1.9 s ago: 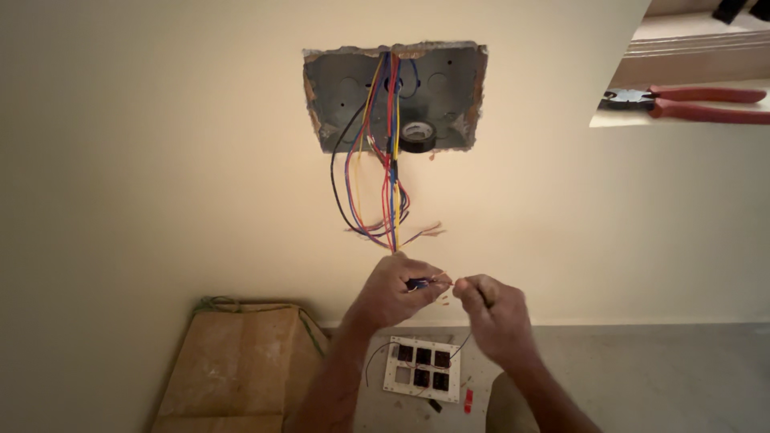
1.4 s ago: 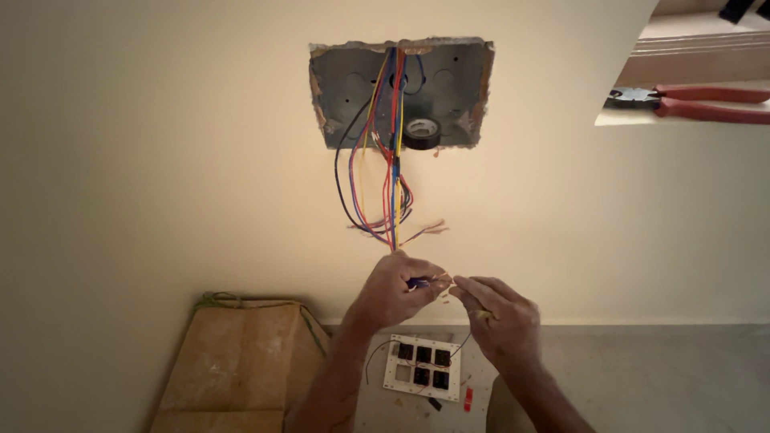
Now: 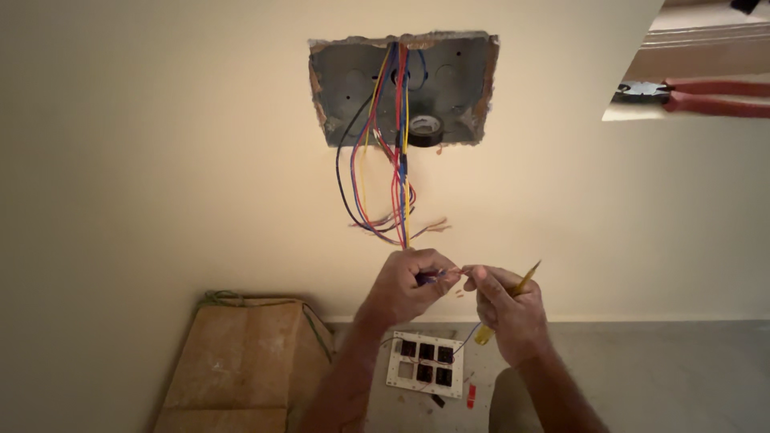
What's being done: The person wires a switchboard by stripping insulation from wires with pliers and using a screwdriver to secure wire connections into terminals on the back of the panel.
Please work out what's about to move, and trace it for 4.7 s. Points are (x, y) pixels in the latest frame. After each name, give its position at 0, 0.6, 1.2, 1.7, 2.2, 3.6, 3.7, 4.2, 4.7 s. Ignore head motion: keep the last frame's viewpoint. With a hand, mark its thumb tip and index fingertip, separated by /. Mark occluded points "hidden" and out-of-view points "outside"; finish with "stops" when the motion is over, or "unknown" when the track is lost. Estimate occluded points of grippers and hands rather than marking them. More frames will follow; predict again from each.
bundle of red, yellow and blue wires: (403, 214) (406, 215) (398, 214) (395, 215) (398, 213) (391, 207) (392, 206) (390, 206) (396, 211)
yellow screwdriver: (508, 303) (493, 295) (495, 299) (485, 294) (499, 312) (486, 272) (487, 278) (480, 284) (498, 296)
left hand: (457, 277)/(453, 277) (450, 272)/(443, 256) (443, 284)/(444, 284) (454, 289)/(449, 284) (452, 288)/(449, 282) (441, 267)/(434, 268) (437, 267)/(433, 266) (436, 268)/(431, 268) (443, 273)/(436, 273)
right hand: (480, 269)/(467, 282) (472, 267)/(468, 277) (459, 281)/(461, 269) (465, 285)/(468, 300) (462, 295)/(467, 277) (461, 254)/(451, 284) (458, 270)/(460, 263) (453, 274)/(450, 275) (463, 272)/(451, 280)

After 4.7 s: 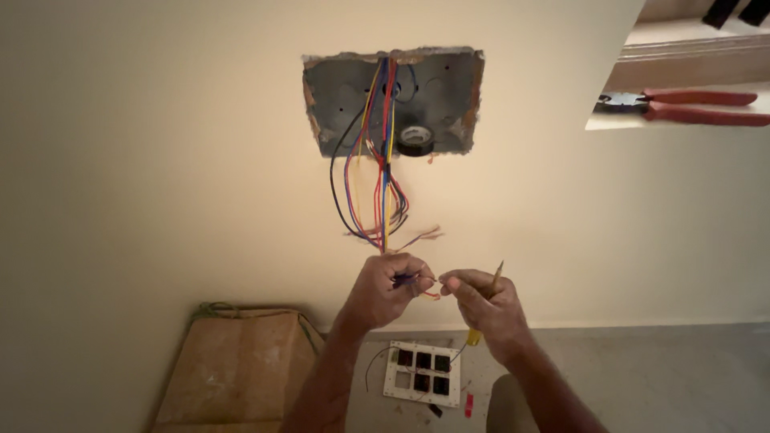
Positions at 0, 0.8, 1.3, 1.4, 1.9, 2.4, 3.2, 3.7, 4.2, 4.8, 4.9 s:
yellow screwdriver: (487, 303) (479, 301) (470, 303) (460, 313) (479, 292) (462, 315) (476, 309) (486, 296) (489, 301) (494, 308) (496, 307)
left hand: (432, 282)/(426, 281) (418, 264)/(411, 263) (427, 286)/(428, 279) (427, 288)/(429, 282) (422, 286)/(417, 280) (437, 289)/(430, 286) stops
right hand: (452, 280)/(441, 288) (445, 287)/(441, 298) (433, 280)/(437, 271) (437, 287)/(441, 285) (446, 280)/(441, 284) (450, 289)/(449, 283) (450, 291)/(448, 279) (461, 277)/(452, 303) (454, 290)/(448, 286) stops

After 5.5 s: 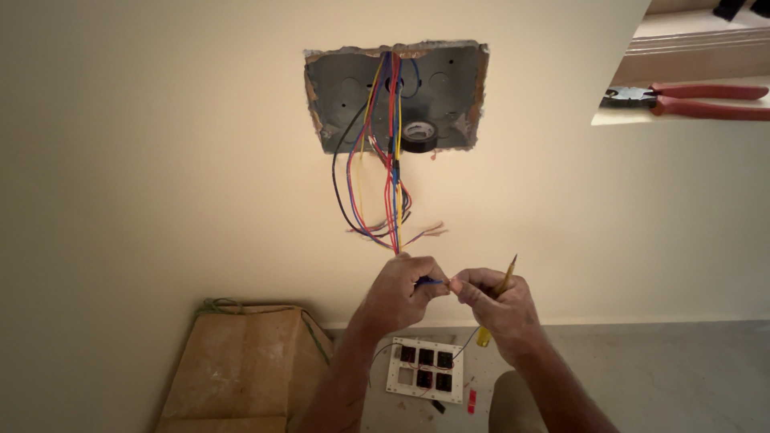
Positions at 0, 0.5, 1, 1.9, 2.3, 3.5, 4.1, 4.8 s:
yellow screwdriver: (498, 300) (498, 300) (498, 300) (495, 308) (486, 296) (489, 300) (486, 296) (486, 289)
left hand: (449, 288)/(438, 286) (436, 262)/(424, 267) (435, 270)/(427, 269) (434, 279)/(432, 278) stops
right hand: (456, 283)/(453, 293) (454, 291)/(451, 287) (458, 283)/(454, 286) (452, 304)/(458, 280) (460, 284)/(463, 285) (461, 281)/(457, 306) (460, 281)/(459, 308) (463, 285)/(458, 282)

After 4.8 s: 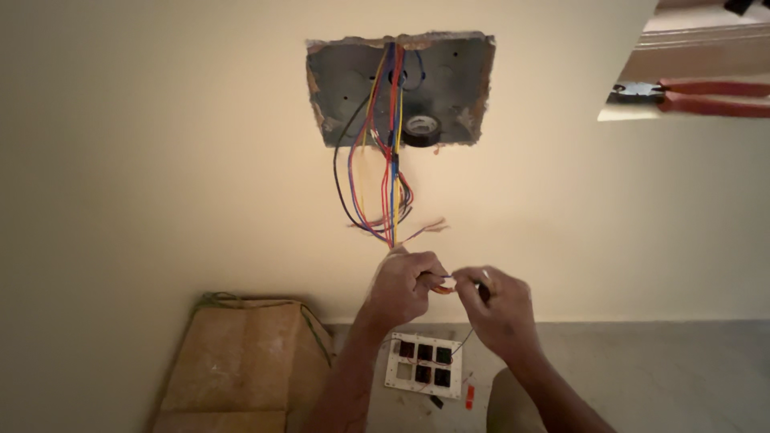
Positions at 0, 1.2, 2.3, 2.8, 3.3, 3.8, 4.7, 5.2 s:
bundle of red, yellow and blue wires: (392, 213) (395, 213) (394, 211) (371, 168) (384, 216) stops
yellow screwdriver: (488, 286) (482, 289) (472, 301) (474, 311) (496, 338) (492, 352) (517, 297) (532, 304)
white switchboard panel with black switches: (423, 364) (423, 364) (423, 364) (423, 364) (391, 310) (379, 319) (424, 266) (421, 282)
left hand: (437, 274)/(436, 278) (439, 270)/(435, 271) (426, 255)/(427, 256) (310, 223)/(342, 223) (394, 334)/(396, 345) (367, 308)/(373, 316) (361, 277)/(369, 271) (403, 285)/(425, 295)
right hand: (465, 281)/(460, 278) (453, 265)/(449, 270) (445, 277)/(431, 282) (439, 279)/(427, 289) (462, 322)/(458, 310) (459, 368)/(454, 359) (492, 273)/(479, 284) (498, 282)/(484, 289)

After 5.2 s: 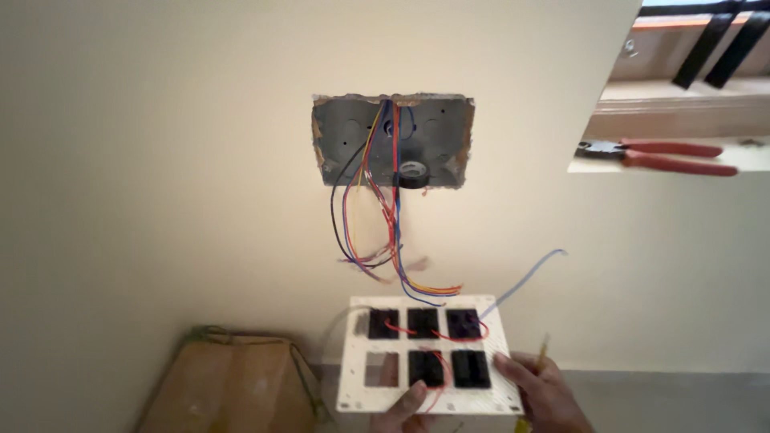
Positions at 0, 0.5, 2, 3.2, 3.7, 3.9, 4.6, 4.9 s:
yellow screwdriver: (533, 387) (565, 323) (518, 380) (504, 409) (505, 394) (501, 406) (483, 395) (481, 393)
white switchboard panel with black switches: (425, 352) (408, 373) (400, 387) (423, 416) (408, 393) (402, 398) (393, 389) (387, 392)
left hand: (405, 355)/(425, 367) (413, 368)/(420, 364) outside/(404, 389) outside/(430, 401) outside/(429, 404) outside/(423, 398) (435, 432)/(417, 389) outside/(411, 388)
right hand: (499, 360)/(486, 366) (572, 331)/(572, 296) (516, 376)/(563, 344) (487, 395)/(512, 369) (496, 388)/(523, 380) (487, 410)/(503, 406) (476, 399)/(483, 392) (474, 395)/(469, 391)

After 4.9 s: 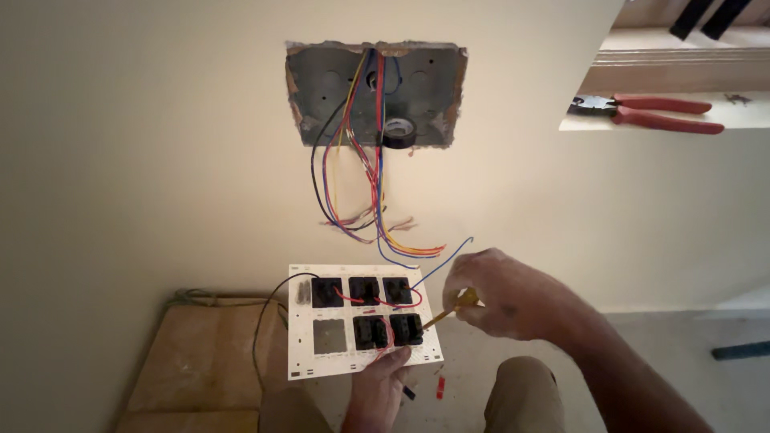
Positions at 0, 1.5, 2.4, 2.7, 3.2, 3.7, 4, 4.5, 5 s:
left hand: (405, 349)/(386, 310) (407, 354)/(388, 319) (410, 360)/(389, 322) (410, 359)/(390, 321) (413, 361)/(395, 330) (407, 362)/(389, 327) stops
right hand: (446, 310)/(441, 307) (437, 331)/(444, 304) (460, 315)/(465, 306) (461, 319)/(464, 308) (454, 327)/(451, 320) (446, 324)/(445, 318) (436, 324)/(450, 310) (437, 317)/(450, 305) (450, 315)/(455, 298)

